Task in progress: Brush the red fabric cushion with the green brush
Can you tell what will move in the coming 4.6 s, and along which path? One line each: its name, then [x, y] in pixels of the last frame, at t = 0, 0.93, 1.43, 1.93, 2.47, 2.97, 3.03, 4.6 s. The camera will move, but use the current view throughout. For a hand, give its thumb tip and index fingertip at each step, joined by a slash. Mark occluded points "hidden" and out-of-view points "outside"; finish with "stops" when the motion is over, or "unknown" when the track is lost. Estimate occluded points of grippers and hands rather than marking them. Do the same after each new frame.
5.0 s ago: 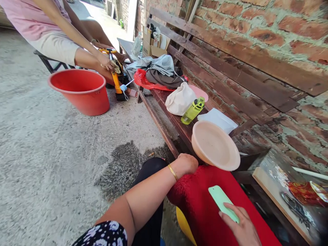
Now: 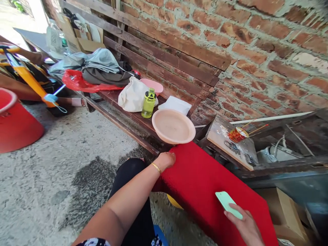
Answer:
light green brush: [229, 206] [195, 191] [206, 201] [217, 213] [229, 226] [221, 189] [213, 174] [188, 148]
right hand: [228, 207]/[228, 203] [199, 201]/[197, 194] [208, 213]/[206, 206] unknown

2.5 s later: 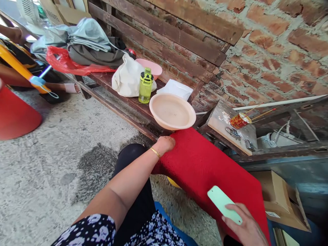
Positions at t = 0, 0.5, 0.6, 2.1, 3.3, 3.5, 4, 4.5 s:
light green brush: [224, 205] [219, 173] [212, 160] [188, 135] [197, 142] [189, 139] [205, 148] [223, 157]
right hand: [225, 216]/[223, 210] [215, 171]/[216, 168] [211, 164]/[212, 162] [187, 140]/[188, 136] [197, 148]/[197, 145] [190, 146]/[190, 142] unknown

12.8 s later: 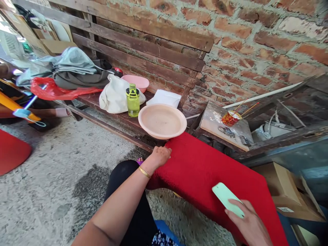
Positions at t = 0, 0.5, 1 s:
light green brush: [228, 200] [219, 226] [165, 162]
left hand: [170, 157]/[169, 153] [221, 245]/[223, 212] [166, 169]/[164, 158]

